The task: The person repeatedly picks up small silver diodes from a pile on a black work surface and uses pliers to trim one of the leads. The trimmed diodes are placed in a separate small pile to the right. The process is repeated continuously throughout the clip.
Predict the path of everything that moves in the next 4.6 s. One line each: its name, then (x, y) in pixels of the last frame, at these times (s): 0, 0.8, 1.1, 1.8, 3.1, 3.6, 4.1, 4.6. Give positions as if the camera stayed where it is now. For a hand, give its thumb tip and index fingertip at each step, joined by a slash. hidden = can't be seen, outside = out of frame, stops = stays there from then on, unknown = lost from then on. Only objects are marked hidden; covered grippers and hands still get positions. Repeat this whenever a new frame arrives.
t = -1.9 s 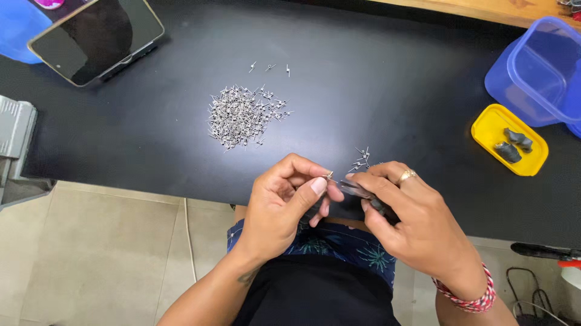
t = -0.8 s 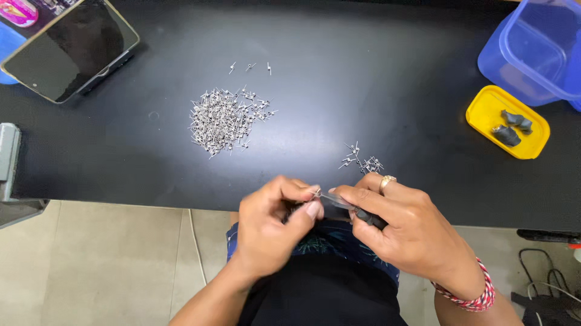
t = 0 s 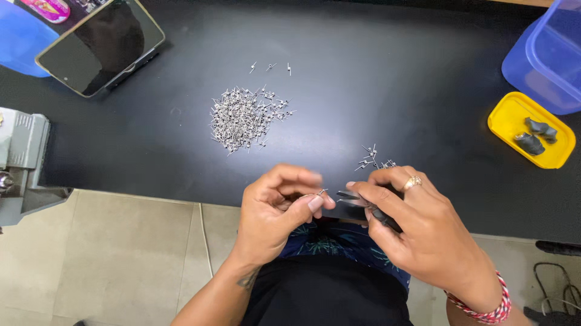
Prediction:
black-handled pliers: (372, 207) (399, 170) (374, 150) (378, 167) (386, 187) (369, 188) (368, 193) (370, 205)
black-handled pin tool: (298, 201) (226, 161) (231, 161) (309, 182) (313, 190) (311, 192) (305, 183) (302, 192)
small silver diode: hidden hidden hidden hidden (329, 164) (330, 168) (330, 171) (330, 183)
left hand: (320, 199)/(317, 183) (259, 143)/(235, 141) (244, 156)/(247, 144) (323, 179)/(332, 169) (321, 169)/(328, 166) (322, 174)/(325, 172) (325, 178)/(329, 166) (327, 189)/(321, 179)
right hand: (372, 208)/(354, 186) (398, 175)/(392, 167) (374, 152)/(372, 144) (381, 166)/(364, 163) (368, 191)/(362, 174) (363, 190)/(348, 171) (365, 200)/(355, 176) (365, 207)/(349, 188)

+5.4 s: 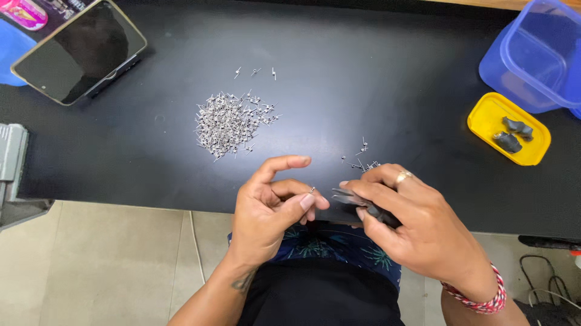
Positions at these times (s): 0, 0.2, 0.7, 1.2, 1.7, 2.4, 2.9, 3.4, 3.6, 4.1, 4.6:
black-handled pliers: (368, 206) (363, 208) (352, 219) (363, 203) (350, 205) (350, 218) (375, 167) (370, 165) (367, 174) (360, 195) (340, 196)
black-handled pin tool: (290, 203) (293, 200) (280, 213) (286, 209) (297, 215) (292, 217) (213, 180) (286, 197) (299, 203) (289, 204) (288, 209)
small silver diode: (314, 189) (315, 192) (315, 207) (298, 186) (312, 193) (311, 206) hidden hidden hidden hidden hidden
small silver diode: hidden hidden hidden hidden hidden hidden hidden hidden (329, 190) (302, 177) (303, 180)
left hand: (311, 197)/(308, 165) (313, 200)/(307, 177) (308, 207)/(309, 207) (290, 190)/(296, 187) (304, 195)/(311, 193) (303, 213)/(308, 206) (232, 167)/(216, 120) (305, 193)/(312, 183) (322, 200)/(319, 188) (294, 184)/(302, 180) (295, 185)/(300, 185)
right hand: (367, 210)/(345, 188) (360, 207)/(343, 188) (353, 214)/(331, 199) (360, 205)/(341, 184) (347, 208)/(330, 188) (350, 219)/(330, 204) (371, 168)/(364, 165) (341, 171)/(350, 164) (335, 188)/(348, 181) (346, 199)/(340, 188) (338, 199)/(320, 186)

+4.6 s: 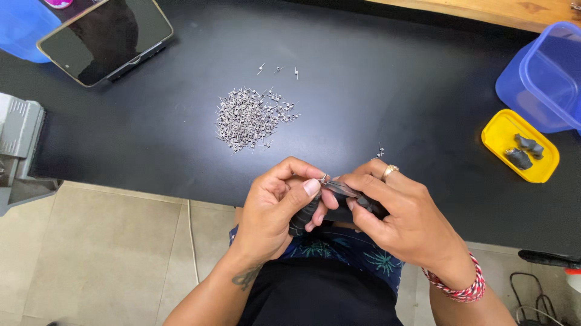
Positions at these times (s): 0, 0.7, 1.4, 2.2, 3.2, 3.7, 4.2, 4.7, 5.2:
black-handled pliers: (358, 197) (360, 205) (363, 212) (375, 211) (367, 209) (358, 209) (353, 225) (369, 219) (355, 229)
black-handled pin tool: (307, 206) (294, 208) (303, 206) (304, 219) (299, 216) (304, 221) (300, 233) (296, 227) (279, 222)
small silver diode: (323, 179) (322, 187) (327, 191) (321, 191) (314, 189) (321, 195) (316, 212) (313, 210) (316, 222)
left hand: (316, 183)/(320, 183) (314, 199)/(316, 190) (331, 204)/(320, 191) (319, 198)/(318, 169) (305, 193)/(310, 192) (312, 196)/(318, 198) (312, 207)/(321, 198) (304, 212)/(307, 210) (307, 223)/(307, 219)
right hand: (356, 200)/(339, 186) (354, 209)/(338, 195) (360, 216)/(344, 199) (372, 215)/(352, 194) (367, 212)/(349, 191) (356, 210)/(338, 194) (352, 226)/(337, 213) (366, 223)/(351, 202) (355, 226)/(339, 208)

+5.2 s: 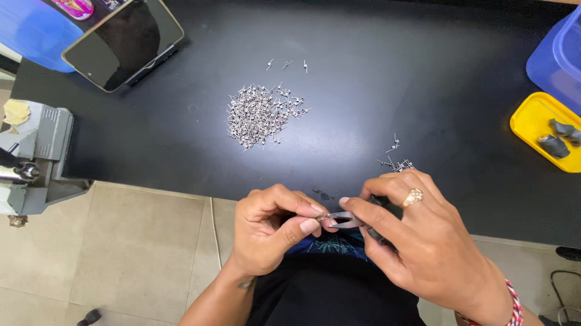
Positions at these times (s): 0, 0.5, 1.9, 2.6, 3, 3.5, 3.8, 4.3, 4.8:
black-handled pliers: (365, 225) (383, 213) (417, 144) (424, 175) (421, 178) (401, 193) (385, 188) (380, 193) (382, 203)
black-handled pin tool: (286, 218) (264, 214) (249, 134) (329, 194) (336, 195) (321, 195) (325, 200) (312, 187) (314, 200)
small silver diode: hidden hidden hidden (370, 185) (370, 186) (338, 164) (344, 170) (339, 170) (339, 183)
left hand: (314, 219)/(314, 215) (298, 212)/(296, 210) (241, 148)/(238, 140) (358, 191)/(362, 188) (362, 196)/(352, 180) (330, 171)/(335, 169) (334, 177)/(339, 175) (335, 181)/(338, 168) (333, 198)/(334, 191)
right hand: (365, 222)/(348, 204) (381, 217)/(370, 204) (408, 144)/(407, 140) (378, 186)/(401, 180) (377, 189)/(396, 183) (389, 195)/(376, 172) (385, 190)/(364, 170) (379, 201)/(367, 179) (386, 203)/(359, 188)

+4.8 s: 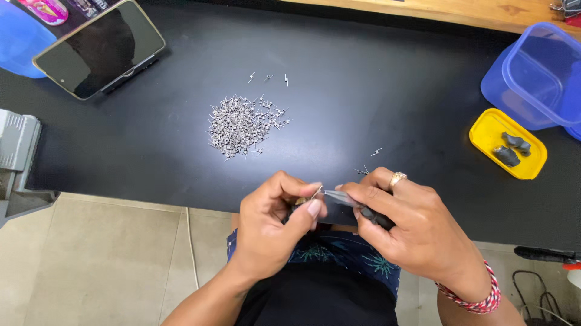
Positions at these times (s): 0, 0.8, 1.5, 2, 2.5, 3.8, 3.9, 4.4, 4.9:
black-handled pliers: (360, 207) (361, 219) (371, 211) (356, 230) (395, 178) (369, 201) (366, 201) (360, 213) (364, 217)
black-handled pin tool: (296, 206) (311, 232) (296, 207) (282, 220) (197, 144) (311, 207) (313, 207) (307, 212) (309, 232)
small silver diode: (320, 189) (325, 202) (323, 199) (319, 221) hidden hidden hidden hidden hidden
small silver diode: hidden hidden hidden hidden hidden (328, 181) (329, 182) (325, 194) (327, 201)
left hand: (315, 204)/(315, 197) (324, 212)/(309, 212) (320, 205)/(318, 201) (313, 221)/(315, 218) (217, 122)/(206, 143) (321, 186)/(324, 185) (323, 187)/(325, 186) (319, 186)/(320, 198) (325, 211)/(313, 210)
right hand: (364, 208)/(339, 194) (362, 219)/(344, 206) (371, 213)/(354, 191) (362, 223)/(338, 210) (390, 178)/(384, 174) (370, 203)/(352, 183) (364, 203)/(348, 184) (362, 216)/(339, 203) (358, 218)/(341, 202)

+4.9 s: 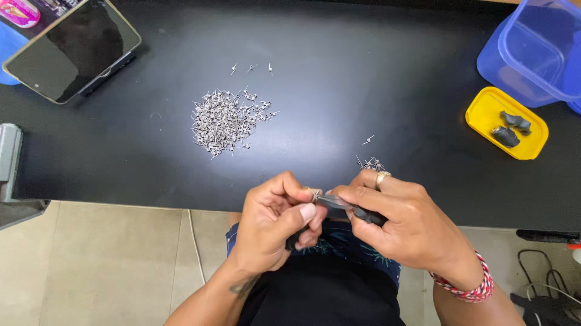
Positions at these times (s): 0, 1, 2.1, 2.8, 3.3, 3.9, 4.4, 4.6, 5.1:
black-handled pliers: (355, 210) (350, 219) (391, 161) (357, 190) (348, 198) (354, 208) (358, 200) (352, 205) (388, 204)
black-handled pin tool: (298, 229) (276, 215) (310, 198) (295, 202) (291, 204) (296, 228) (286, 200) (281, 203) (249, 221)
small silver diode: (316, 196) (311, 211) hidden hidden hidden hidden hidden hidden hidden
small silver diode: hidden hidden (346, 181) (310, 172) (311, 182) (315, 194) (310, 188) (315, 194) hidden
left hand: (314, 207)/(300, 206) (305, 212)/(305, 210) (334, 192)/(338, 185) (302, 177)/(309, 175) (300, 175)/(304, 184) (311, 205)/(299, 206) (309, 194)/(306, 186) (307, 197)/(309, 194) (288, 215)/(284, 215)
right hand: (349, 212)/(331, 196) (352, 218)/(327, 203) (354, 182)/(371, 168) (357, 191)/(336, 172) (351, 201)/(327, 185) (351, 208)/(331, 194) (360, 200)/(340, 182) (352, 201)/(333, 184) (379, 206)/(369, 193)

